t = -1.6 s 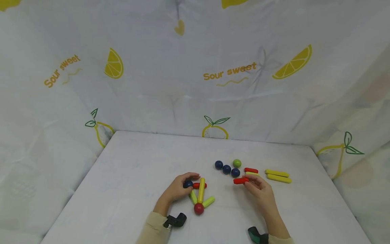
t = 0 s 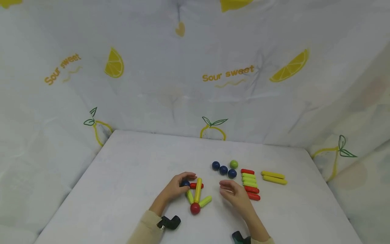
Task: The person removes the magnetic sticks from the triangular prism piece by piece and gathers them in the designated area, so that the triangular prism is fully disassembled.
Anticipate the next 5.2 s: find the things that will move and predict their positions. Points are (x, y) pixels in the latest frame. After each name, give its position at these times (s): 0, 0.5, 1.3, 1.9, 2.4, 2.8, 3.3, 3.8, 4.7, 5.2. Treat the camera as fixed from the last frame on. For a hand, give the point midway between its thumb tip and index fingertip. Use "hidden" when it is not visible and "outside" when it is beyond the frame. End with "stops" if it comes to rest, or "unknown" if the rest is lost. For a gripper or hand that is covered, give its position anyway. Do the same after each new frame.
long yellow magnetic stick: (198, 190) (198, 190) (201, 188) (199, 186) (228, 176) (262, 177) (275, 184) stops
left hand: (196, 182) (196, 185) (199, 190) stops
right hand: (225, 187) (206, 181) (205, 179) (208, 178) (240, 172) (275, 174) (290, 183) (293, 185) (232, 180) (204, 182)

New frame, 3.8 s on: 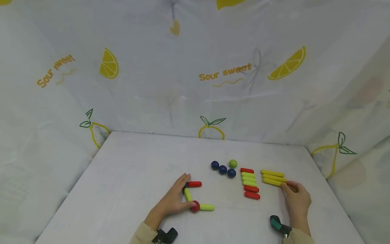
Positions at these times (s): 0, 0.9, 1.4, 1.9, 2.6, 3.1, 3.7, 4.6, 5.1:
short red magnetic stick: (194, 184) (194, 184) (194, 184) (194, 184) (194, 184) (195, 183) (201, 176) (250, 192) (252, 198)
left hand: (198, 190) (197, 190) (197, 187) (193, 182) stops
right hand: (293, 183) (231, 180) (203, 182) (202, 184) (201, 184) (202, 183) (208, 179) (257, 192) (261, 200)

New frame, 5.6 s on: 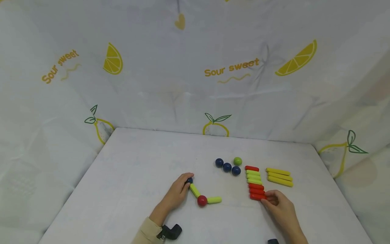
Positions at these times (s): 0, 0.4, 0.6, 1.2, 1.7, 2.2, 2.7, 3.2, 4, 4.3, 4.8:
short lime-green magnetic stick: (215, 200) (215, 200) (215, 200) (215, 200) (215, 200) (215, 200) (212, 196) (213, 195) (219, 188) (228, 191) (256, 204)
short lime-green magnetic stick: (195, 190) (195, 190) (195, 190) (195, 190) (195, 190) (195, 190) (196, 190) (192, 182) hidden hidden hidden
left hand: (196, 180) (196, 180) (196, 180) (196, 180) (196, 180) (198, 181) (207, 193) stops
right hand: (269, 198) (267, 193) (262, 192) (246, 195) (220, 200) (219, 200) (217, 196) (217, 196) (224, 190) (234, 192) (263, 206)

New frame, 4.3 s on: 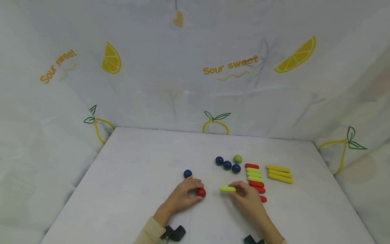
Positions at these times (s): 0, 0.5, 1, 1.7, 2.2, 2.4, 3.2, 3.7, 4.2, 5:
short lime-green magnetic stick: (228, 189) (256, 202) (259, 201) stops
red magnetic ball: (201, 193) (201, 193) (201, 193) (201, 193) (203, 191) (203, 192) (210, 188) (212, 188) (213, 186) (218, 170)
dark blue magnetic ball: (188, 174) (188, 174) (188, 174) (188, 174) (186, 176) (187, 178) (189, 185) stops
left hand: (207, 194) (207, 194) (207, 194) (207, 193) (209, 191) (204, 183) stops
right hand: (234, 190) (263, 204) (269, 205) (272, 201) (252, 193) (233, 192) (213, 188) (215, 188) (217, 186) (222, 170)

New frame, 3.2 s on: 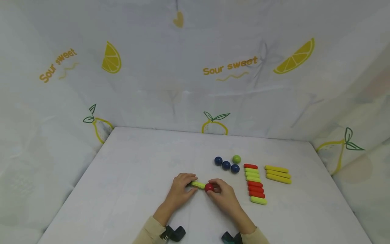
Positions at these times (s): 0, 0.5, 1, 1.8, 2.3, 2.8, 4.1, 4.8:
red magnetic ball: (209, 188) (211, 187) (212, 186) (217, 170) stops
short lime-green magnetic stick: (198, 184) (200, 186) (201, 186) (200, 186) (200, 185) (200, 185) (208, 181) (228, 192)
right hand: (212, 188) (214, 188) (216, 186) (221, 170) (223, 170) (214, 179) (214, 183) (235, 193)

